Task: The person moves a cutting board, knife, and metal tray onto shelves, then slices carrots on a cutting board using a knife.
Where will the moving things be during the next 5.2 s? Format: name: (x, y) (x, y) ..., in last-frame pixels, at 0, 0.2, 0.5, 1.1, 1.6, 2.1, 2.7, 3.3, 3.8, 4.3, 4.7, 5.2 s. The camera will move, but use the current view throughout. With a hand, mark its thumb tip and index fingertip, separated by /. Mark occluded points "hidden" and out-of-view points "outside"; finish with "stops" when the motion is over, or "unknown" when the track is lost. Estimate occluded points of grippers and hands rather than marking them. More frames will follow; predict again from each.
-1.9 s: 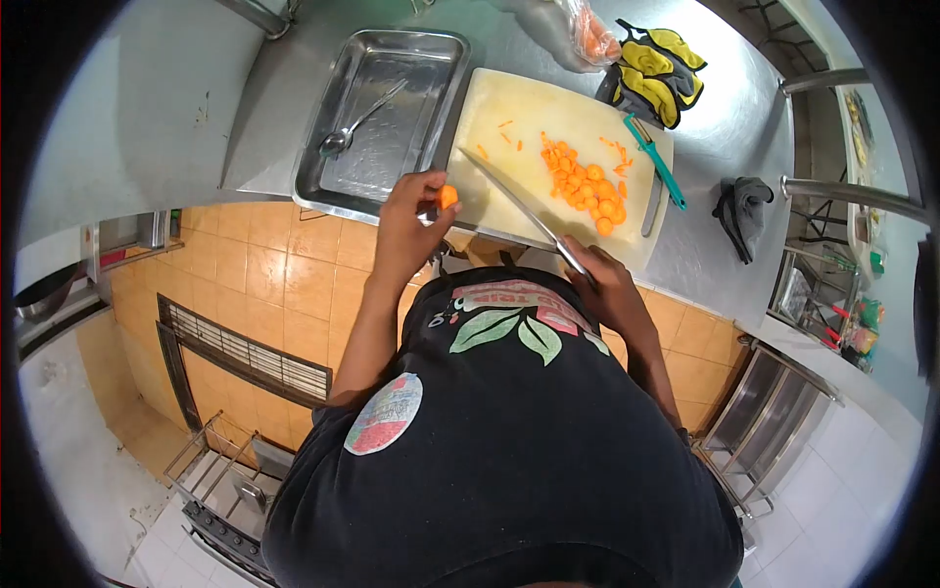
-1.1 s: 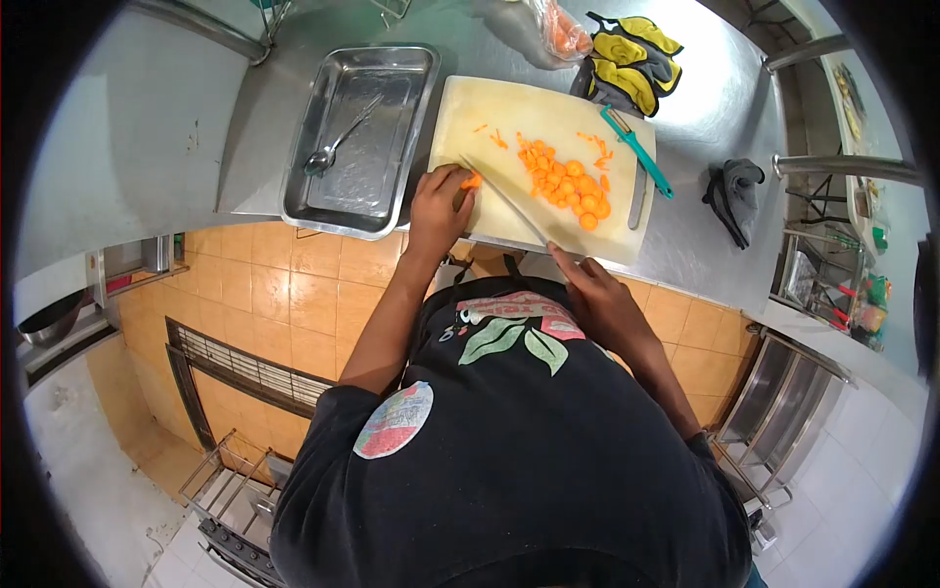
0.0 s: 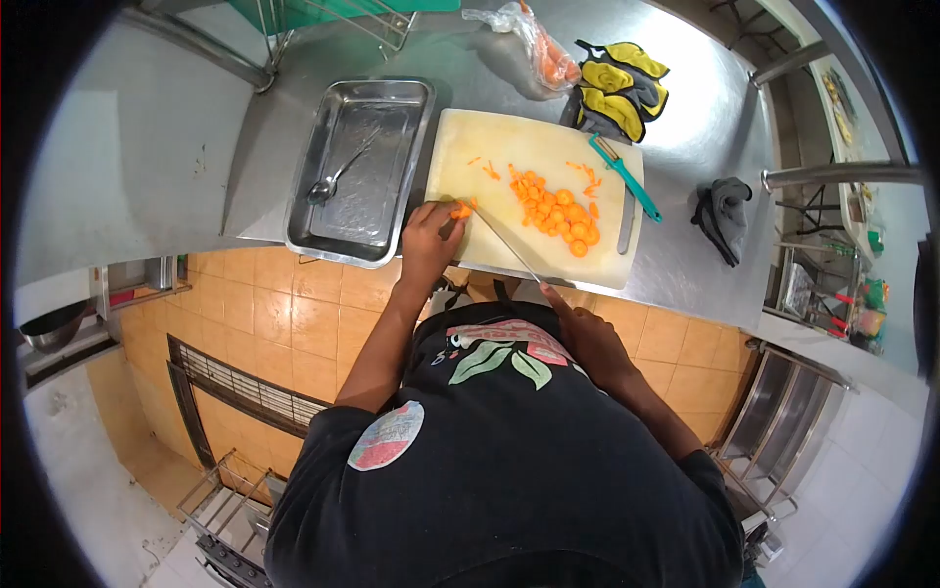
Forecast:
right hand: (559, 331)/(547, 285) (556, 327)/(544, 278) (554, 326)/(540, 275) (548, 315)/(534, 266) (573, 331)/(557, 287) (560, 323)/(544, 273) (549, 332)/(538, 274) (555, 305)/(530, 262) (585, 327)/(568, 286) (571, 294)/(544, 270) (569, 311)/(551, 270) (558, 326)/(543, 276)

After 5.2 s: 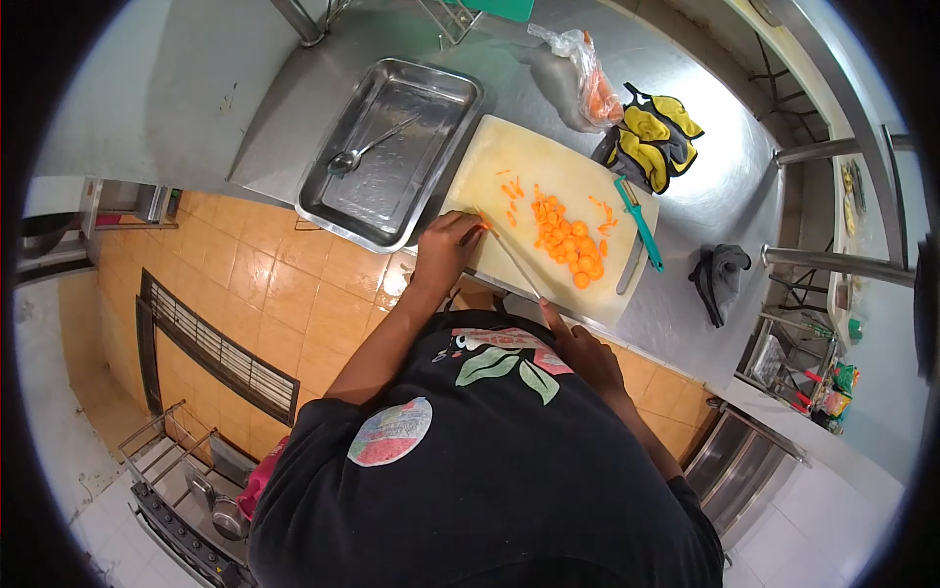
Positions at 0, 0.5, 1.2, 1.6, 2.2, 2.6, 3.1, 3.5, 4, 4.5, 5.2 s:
long steel kitchen knife: (520, 269) (520, 268) (522, 255) (542, 271) (534, 269) (531, 264) (528, 251) (531, 269) (527, 264) (523, 254) (531, 267)
right hand: (549, 350)/(546, 299) (547, 350)/(543, 299) (562, 326)/(546, 282) (568, 345)/(566, 299) (565, 348)/(559, 301) (550, 355)/(555, 298) (556, 327)/(553, 279) (560, 350)/(558, 300) (551, 355)/(553, 296) (550, 333)/(545, 284) (562, 349)/(555, 300)

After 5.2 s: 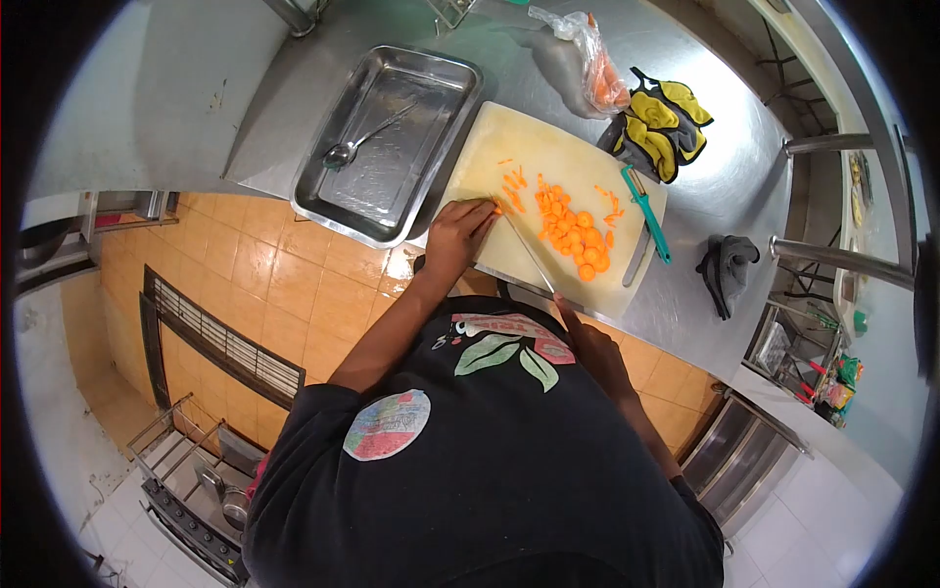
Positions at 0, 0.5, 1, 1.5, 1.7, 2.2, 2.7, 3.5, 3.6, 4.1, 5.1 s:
long steel kitchen knife: (535, 260) (528, 252) (539, 263) (534, 264) (532, 264) (533, 256) (539, 264) (531, 261) (530, 258) (526, 251) (560, 263)
right hand: (566, 344)/(560, 294) (554, 339)/(548, 284) (568, 345)/(564, 297) (563, 351)/(559, 294) (560, 351)/(558, 293) (566, 333)/(558, 285) (569, 348)/(566, 296) (558, 347)/(551, 290) (558, 343)/(551, 288) (556, 323)/(550, 280) (585, 333)/(579, 297)

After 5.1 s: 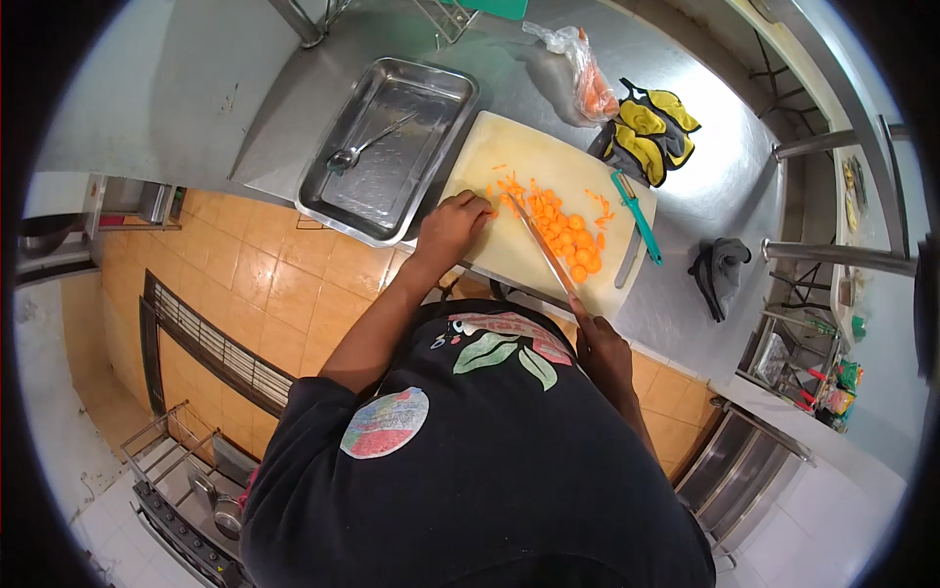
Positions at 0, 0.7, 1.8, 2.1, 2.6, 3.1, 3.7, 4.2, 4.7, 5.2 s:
long steel kitchen knife: (552, 263) (570, 279) (544, 274) (562, 256) (525, 261) (515, 258) (514, 253) (512, 253) (508, 251) (499, 245)
small peeled carrot chunk: (492, 215) (509, 198) (475, 218) stops
left hand: (489, 219)/(484, 216) (480, 213)/(507, 192) (465, 228)/(467, 212) (470, 232)/(468, 222) (474, 229)/(476, 215) stops
right hand: (578, 332)/(572, 295) (597, 345)/(590, 309) (585, 326)/(573, 291) (591, 317)/(582, 277) (554, 314)/(547, 272) (544, 313)/(536, 272) (543, 315)/(535, 271) (541, 315)/(532, 271) (534, 318)/(527, 268) (524, 323)/(516, 270)

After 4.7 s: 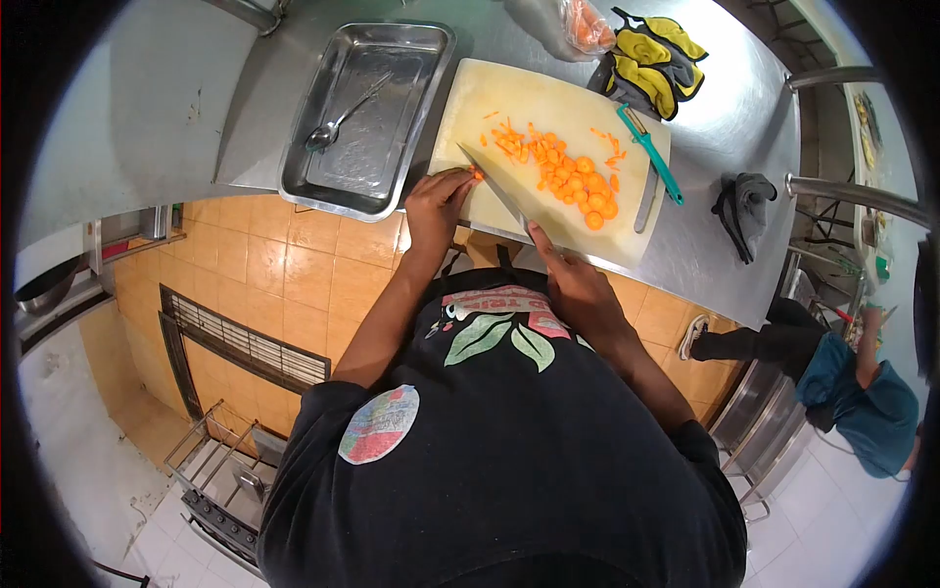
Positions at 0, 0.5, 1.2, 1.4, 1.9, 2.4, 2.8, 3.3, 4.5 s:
long steel kitchen knife: (511, 206) (502, 200) (544, 208) (532, 209) (525, 205) (520, 199) (517, 199) (523, 201) (540, 205)
right hand: (549, 276)/(535, 222) (540, 282)/(523, 225) (574, 285)/(565, 230) (570, 283)/(556, 233) (568, 276)/(551, 225) (564, 278)/(544, 220) (562, 272)/(541, 218) (570, 271)/(547, 221) (578, 270)/(564, 223)

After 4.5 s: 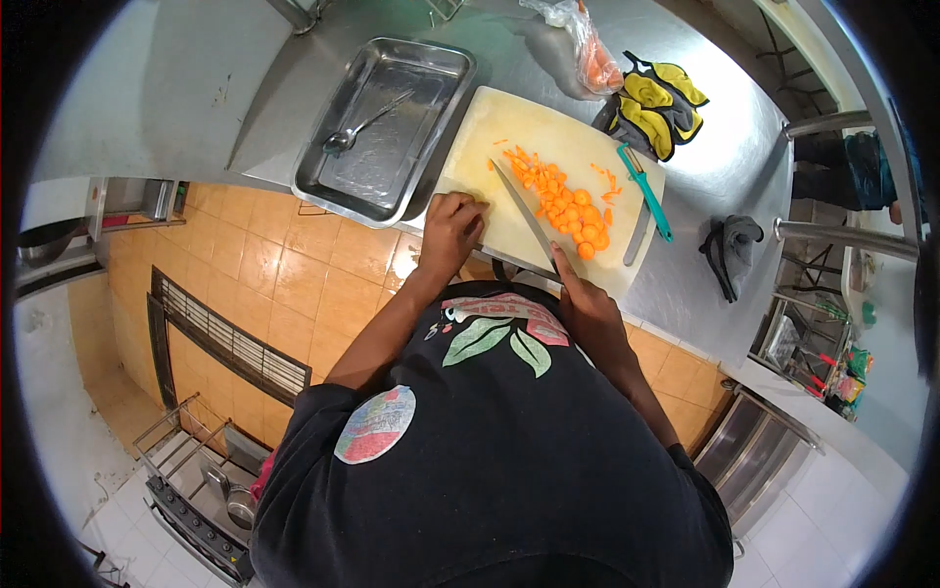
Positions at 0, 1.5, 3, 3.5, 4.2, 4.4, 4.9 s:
long steel kitchen knife: (538, 229) (527, 237) (522, 238) (523, 238) (518, 241) (517, 240) (518, 233)
right hand: (567, 294)/(558, 248) (567, 302)/(550, 254) (556, 313)/(542, 261) (555, 315)/(545, 264) (552, 312)/(534, 263) (549, 315)/(533, 264) (542, 310)/(534, 254)

